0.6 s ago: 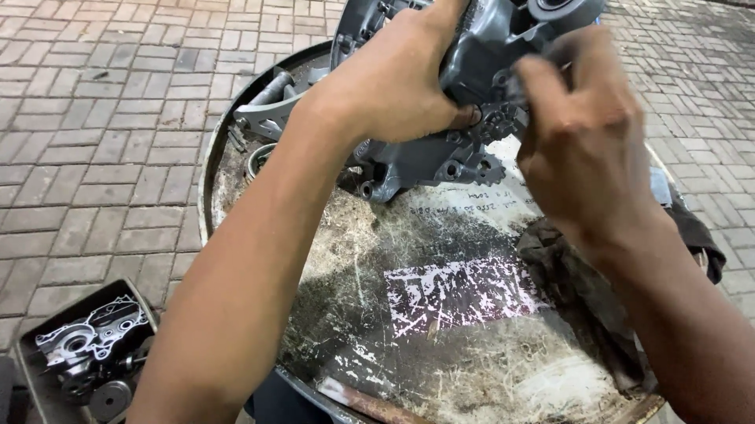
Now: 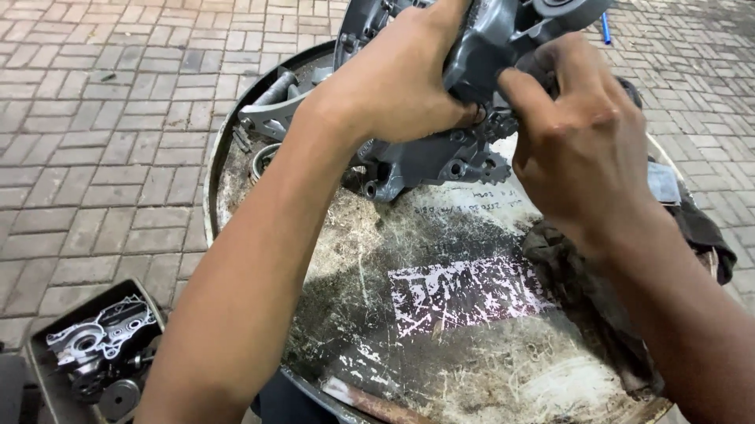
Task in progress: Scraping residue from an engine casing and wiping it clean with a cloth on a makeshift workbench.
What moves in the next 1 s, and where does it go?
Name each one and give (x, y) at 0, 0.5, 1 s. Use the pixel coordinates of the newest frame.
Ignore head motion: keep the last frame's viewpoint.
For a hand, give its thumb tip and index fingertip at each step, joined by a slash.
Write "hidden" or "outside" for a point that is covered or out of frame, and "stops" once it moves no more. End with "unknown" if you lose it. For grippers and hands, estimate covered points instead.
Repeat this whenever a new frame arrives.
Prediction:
small dark gray scraping piece: (537, 67) (541, 66) (506, 130)
left hand: (470, 112)/(486, 30) (469, 113)/(495, 17) (504, 65)/outside
right hand: (540, 96)/(515, 76) (539, 90)/(519, 83) (506, 148)/(514, 140)

